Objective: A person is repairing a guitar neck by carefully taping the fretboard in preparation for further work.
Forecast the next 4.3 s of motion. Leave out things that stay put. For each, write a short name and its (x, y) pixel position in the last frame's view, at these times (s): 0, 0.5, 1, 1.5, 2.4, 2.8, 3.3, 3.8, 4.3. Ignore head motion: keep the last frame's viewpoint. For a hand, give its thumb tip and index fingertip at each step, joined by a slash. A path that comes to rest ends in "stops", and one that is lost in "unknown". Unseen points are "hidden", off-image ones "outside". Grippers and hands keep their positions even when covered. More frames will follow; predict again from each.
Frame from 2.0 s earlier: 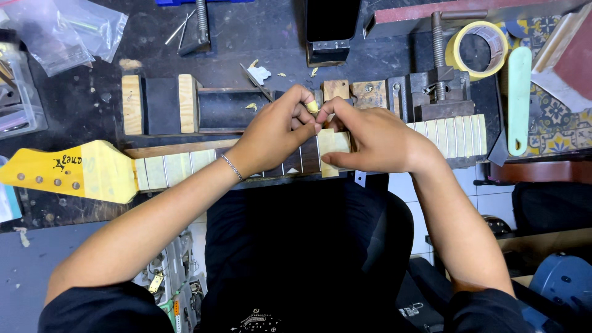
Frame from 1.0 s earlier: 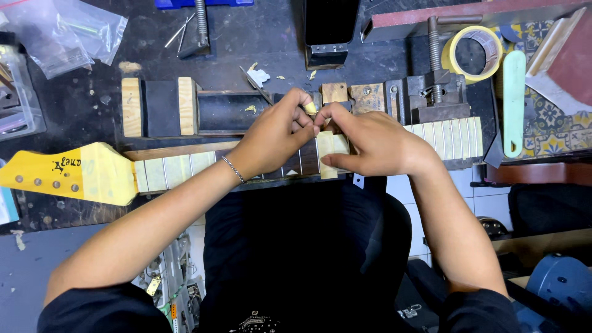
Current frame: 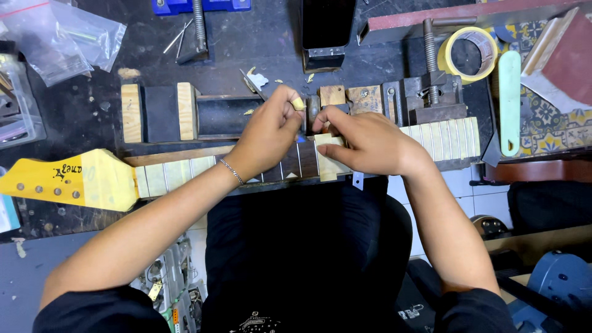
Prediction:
left hand: (299, 114)/(298, 109) (306, 118)/(306, 102) (324, 141)/(327, 118) (327, 168)/(329, 123) (326, 138)/(337, 118) (333, 172)/(340, 117) (328, 146)/(341, 118) (322, 136)/(333, 121) (332, 170)/(344, 117)
right hand: (325, 149)/(325, 134) (335, 110)/(331, 116) (336, 107)/(332, 112) (336, 108)/(333, 110) (335, 121)/(337, 112) (373, 101)/(361, 95) (368, 95)/(356, 90) stops

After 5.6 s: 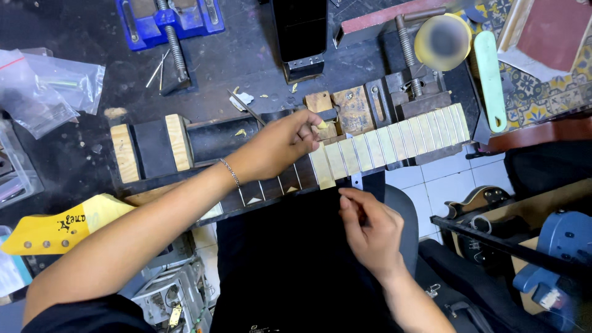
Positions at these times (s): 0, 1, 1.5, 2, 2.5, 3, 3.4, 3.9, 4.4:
left hand: (315, 143)/(320, 127) (304, 112)/(308, 104) (323, 159)/(328, 123) (334, 179)/(344, 124) (321, 154)/(348, 124) (317, 134)/(329, 119) (318, 126)/(322, 104) (303, 104)/(313, 95) (311, 101)/(313, 111)
right hand: (341, 201)/(337, 192) (324, 186)/(319, 191) (324, 186)/(318, 190) (338, 192)/(332, 203) (365, 186)/(356, 197) (376, 183)/(368, 191) (309, 197)/(317, 167) (301, 187)/(310, 153) (353, 214)/(350, 199)

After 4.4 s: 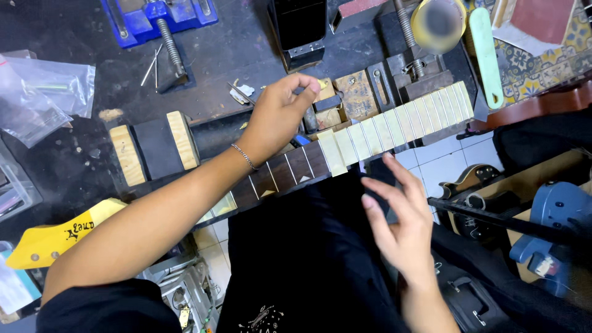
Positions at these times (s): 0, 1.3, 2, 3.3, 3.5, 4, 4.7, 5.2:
steel cutter blade: (362, 167) (378, 171) (366, 167) (334, 143) (334, 143) (342, 155) (336, 145) (335, 143)
masking tape strip: (332, 153) (334, 154) (339, 164) (331, 155) stops
left hand: (317, 86)/(319, 97) (326, 132)/(347, 114) (363, 150)/(370, 124) (324, 139)/(333, 111) (325, 138)/(333, 113) (327, 139)/(336, 110) (324, 134)/(329, 103) (327, 137)/(332, 108)
right hand: (368, 197)/(365, 181) (381, 184)/(391, 161) (367, 185)/(375, 173) (343, 175)/(334, 148) (344, 174)/(333, 147) (350, 183)/(347, 157) (343, 176)/(340, 150) (343, 173)/(339, 147)

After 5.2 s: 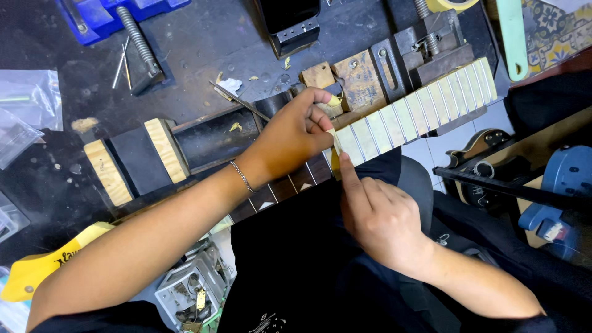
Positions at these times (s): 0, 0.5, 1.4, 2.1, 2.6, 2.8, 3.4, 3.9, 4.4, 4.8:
steel cutter blade: (339, 148) (337, 146) (337, 145) (337, 144) (337, 145) (338, 146) (344, 159) (350, 172) (353, 181) (354, 187)
right hand: (350, 183)/(344, 155) (346, 181)/(342, 153) (344, 181)/(338, 152) (344, 181)/(338, 152) (343, 182)/(341, 150) (347, 184)/(342, 152) (351, 197)/(347, 167) (361, 210)/(355, 180) (363, 219)/(358, 187) (364, 227)/(359, 194)

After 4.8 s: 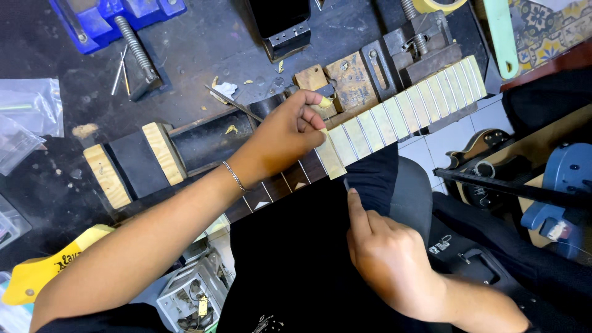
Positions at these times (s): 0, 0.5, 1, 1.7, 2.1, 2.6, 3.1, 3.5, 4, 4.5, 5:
steel cutter blade: (347, 185) (373, 191) (387, 196) (356, 190) (337, 157) (334, 152) (333, 150) (333, 149) (342, 171) (376, 185) (374, 154)
left hand: (320, 137)/(324, 105) (347, 165)/(374, 162) (345, 178)/(369, 161) (331, 131)/(342, 114) (320, 148)/(331, 112) (319, 143)/(327, 114) (319, 142)/(328, 114) (319, 142)/(327, 115) (323, 141)/(328, 113) (341, 169)/(363, 154) (335, 122)/(339, 107)
right hand: (358, 224)/(352, 191) (384, 222)/(379, 194) (389, 212)/(387, 185) (364, 213)/(366, 194) (349, 184)/(338, 166) (343, 181)/(332, 161) (342, 180)/(332, 160) (341, 179)/(334, 158) (348, 203)/(344, 179) (383, 208)/(378, 186) (372, 150)/(380, 164)

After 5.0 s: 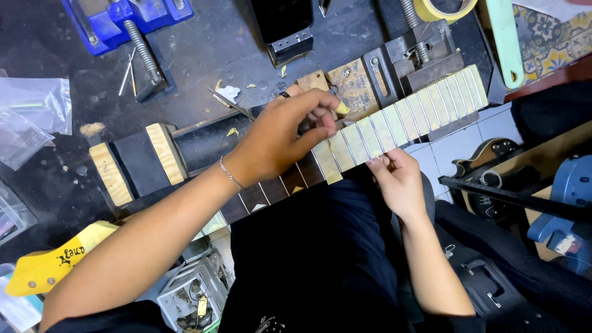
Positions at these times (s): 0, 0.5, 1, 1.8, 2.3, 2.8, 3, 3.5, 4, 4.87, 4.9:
thin masking tape offcut: (331, 142) (321, 126) (313, 121) (275, 71) (278, 69) (250, 83) (202, 124) (138, 156) hidden hidden hidden
left hand: (333, 130)/(337, 114) (316, 106)/(316, 87) (304, 94)/(302, 79) (271, 70)/(279, 54) (273, 71)/(276, 54) (251, 84)/(242, 61) (205, 122)/(190, 108) (141, 157)/(122, 157) (170, 178)/(161, 157) (174, 176)/(163, 169) (176, 178)/(165, 169)
right hand: (372, 158)/(380, 172) (367, 159)/(374, 159) (385, 164)/(397, 149) (323, 185)/(295, 139) (329, 187)/(304, 146) (319, 187)/(306, 149) (319, 196)/(297, 148) (324, 202)/(300, 150) (318, 198)/(292, 149) (222, 241)/(194, 199) (221, 242)/(194, 199)

